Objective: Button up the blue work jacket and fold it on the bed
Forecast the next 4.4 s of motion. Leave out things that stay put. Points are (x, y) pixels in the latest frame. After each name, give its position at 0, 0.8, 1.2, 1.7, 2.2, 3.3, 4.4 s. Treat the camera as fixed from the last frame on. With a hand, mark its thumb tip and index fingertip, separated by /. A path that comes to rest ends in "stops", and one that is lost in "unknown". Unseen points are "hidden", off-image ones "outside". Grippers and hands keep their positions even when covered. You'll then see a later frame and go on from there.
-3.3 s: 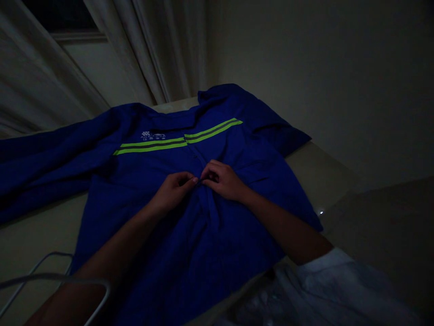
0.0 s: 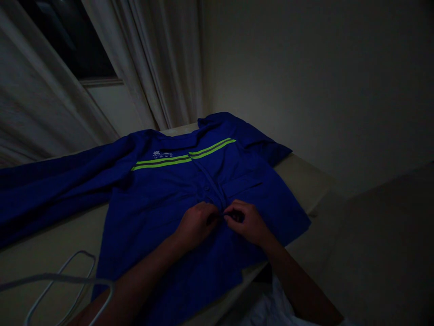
left hand: (214, 218)/(218, 218) (218, 218)/(224, 211) (214, 218)/(215, 221) (212, 220)/(219, 213) (212, 220)/(217, 218) (215, 222)/(217, 223) (214, 223)/(216, 224)

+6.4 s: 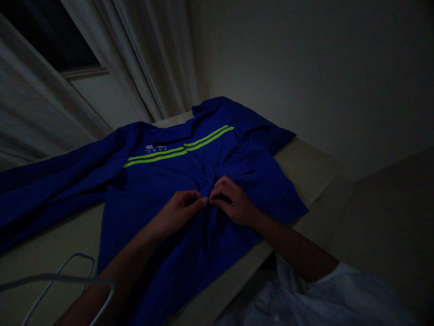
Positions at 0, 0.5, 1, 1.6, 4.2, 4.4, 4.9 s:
left hand: (211, 200)/(202, 207) (210, 199)/(203, 206) (208, 205)/(204, 206) (206, 198)/(205, 191) (213, 218)/(222, 199) (214, 218)/(222, 199) (133, 185)/(127, 179)
right hand: (210, 200)/(210, 201) (208, 196)/(212, 196) (208, 197)/(212, 197) (211, 192)/(210, 195) (240, 117)/(236, 110) (215, 147)/(206, 142) (212, 147)/(206, 139)

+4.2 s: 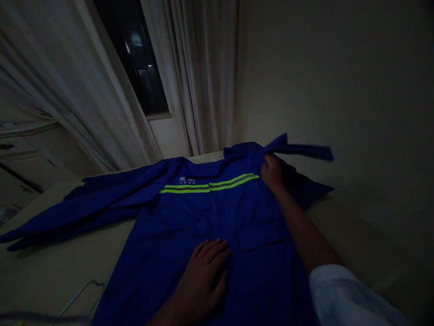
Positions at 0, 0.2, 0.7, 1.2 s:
left hand: (221, 273)/(234, 253) (221, 273)/(234, 253) (162, 213)/(160, 205) (130, 193)/(133, 195)
right hand: (266, 166)/(263, 159) (237, 189)/(230, 183) (235, 189)/(231, 179) (232, 189)/(230, 182)

